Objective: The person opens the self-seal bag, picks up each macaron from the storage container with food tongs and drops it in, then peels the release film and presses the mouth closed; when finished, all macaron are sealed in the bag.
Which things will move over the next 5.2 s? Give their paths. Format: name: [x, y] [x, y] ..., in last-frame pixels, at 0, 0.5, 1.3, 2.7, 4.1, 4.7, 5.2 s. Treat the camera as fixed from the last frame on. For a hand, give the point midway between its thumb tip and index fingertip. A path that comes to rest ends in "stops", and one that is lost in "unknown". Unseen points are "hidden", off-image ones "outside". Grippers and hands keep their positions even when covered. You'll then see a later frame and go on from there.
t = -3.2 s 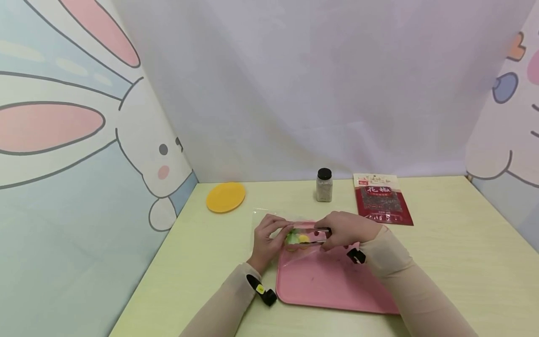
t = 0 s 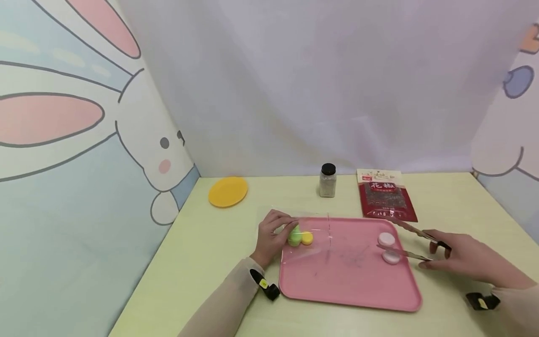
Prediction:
metal tongs with black handles: [435, 250] [437, 249] [434, 252] [431, 253] [377, 231] [377, 235] [372, 227]
pale pink macaron: [387, 240] [387, 240] [387, 240] [387, 232] [335, 227] [332, 240] [329, 223]
right hand: [424, 254] [426, 256] [428, 263] [423, 257] [362, 241] [368, 248] [362, 238]

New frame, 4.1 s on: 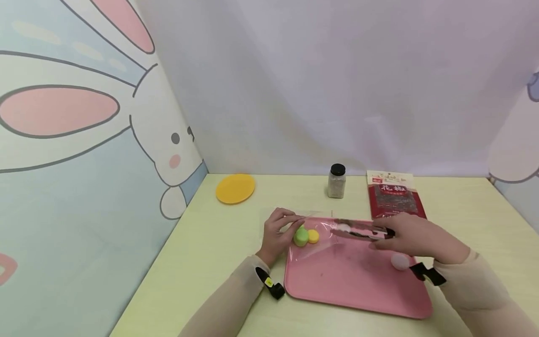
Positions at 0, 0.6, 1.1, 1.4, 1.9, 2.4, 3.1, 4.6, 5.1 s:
metal tongs with black handles: [387, 234] [386, 238] [382, 230] [355, 230] [349, 234] [374, 235] [457, 269] [461, 274] [460, 276]
pale pink macaron: [343, 228] [339, 241] [337, 224] [314, 222] stops
right hand: [371, 243] [377, 251] [371, 240] [347, 239] [340, 238] [362, 240] [441, 270] [451, 287] [453, 288]

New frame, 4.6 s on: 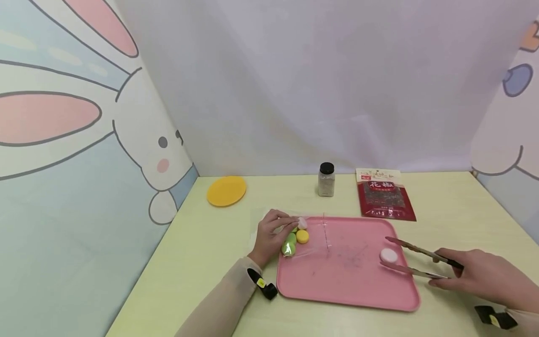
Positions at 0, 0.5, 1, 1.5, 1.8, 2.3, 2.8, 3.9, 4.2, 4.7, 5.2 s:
metal tongs with black handles: [447, 267] [446, 268] [443, 267] [441, 268] [441, 267] [423, 254] [366, 236] [346, 243] [348, 242] [360, 239] [401, 243]
pale pink macaron: [388, 256] [387, 252] [384, 250] [382, 250] [382, 249] [365, 235] [320, 230] [300, 248] stops
right hand: [438, 279] [439, 280] [434, 280] [432, 279] [430, 278] [410, 262] [361, 248] [339, 256] [343, 255] [355, 251] [393, 256]

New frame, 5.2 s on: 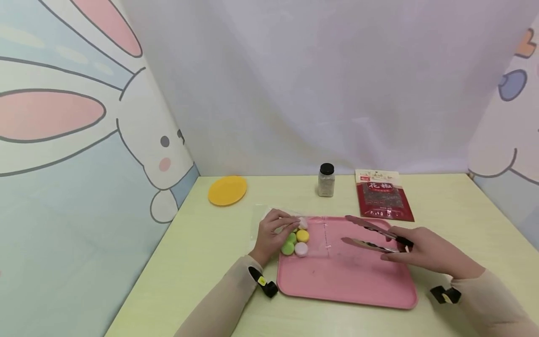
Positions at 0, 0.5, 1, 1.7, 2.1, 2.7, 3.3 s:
metal tongs with black handles: [399, 242] [447, 253] [459, 259] [459, 265] stops
clear self-seal bag: [296, 234] [297, 235] [296, 236] [298, 236] [298, 234] [302, 225] [299, 197]
pale pink macaron: [302, 223] [302, 223] [302, 223] [302, 223] [300, 219] [297, 215] [285, 217]
pale pink macaron: [301, 249] [301, 249] [301, 249] [301, 249] [301, 249] [308, 237] [309, 217]
yellow macaron: [302, 236] [302, 236] [302, 236] [302, 236] [302, 236] [305, 224] [296, 216]
green macaron: [287, 248] [287, 248] [287, 248] [287, 248] [287, 248] [296, 243] [308, 227]
green macaron: [291, 238] [291, 238] [291, 238] [291, 238] [291, 238] [295, 233] [299, 226]
left hand: [299, 226] [300, 227] [299, 226] [310, 206] [318, 216] [301, 198] [273, 169]
right hand: [392, 255] [441, 253] [456, 256] [330, 254] [311, 260] [322, 244] [333, 200]

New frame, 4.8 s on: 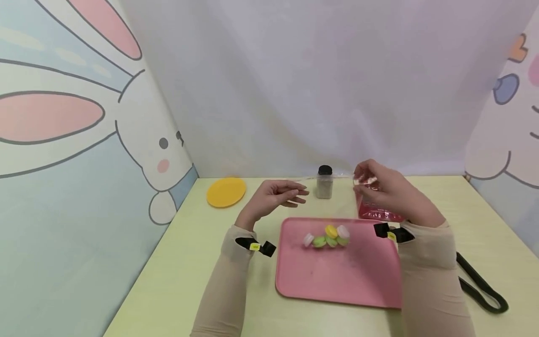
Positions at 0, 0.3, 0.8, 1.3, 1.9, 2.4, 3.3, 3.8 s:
clear self-seal bag: [328, 211] [327, 217] [325, 222] [325, 222] [325, 222] [325, 222] [324, 221] [324, 216]
thin release film strip: hidden hidden hidden hidden hidden hidden [307, 193] [329, 179]
left hand: [303, 193] [308, 196] [312, 205] [311, 203] [310, 205] [310, 207] [310, 204] [304, 200]
right hand: [357, 182] [319, 188] [305, 199] [306, 200] [304, 202] [305, 202] [307, 191] [346, 166]

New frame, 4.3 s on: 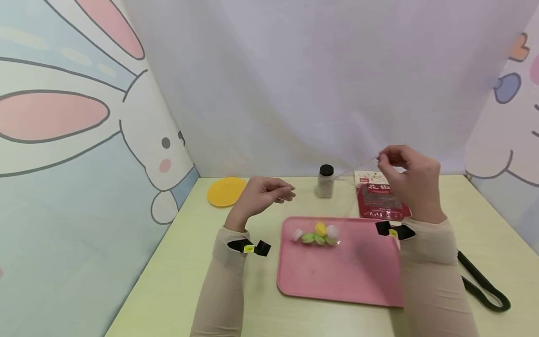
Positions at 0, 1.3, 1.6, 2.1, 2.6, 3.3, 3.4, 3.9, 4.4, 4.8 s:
right hand: [388, 156] [350, 224] [339, 190] [335, 185] [336, 182] [344, 182] [344, 182] [342, 182] stops

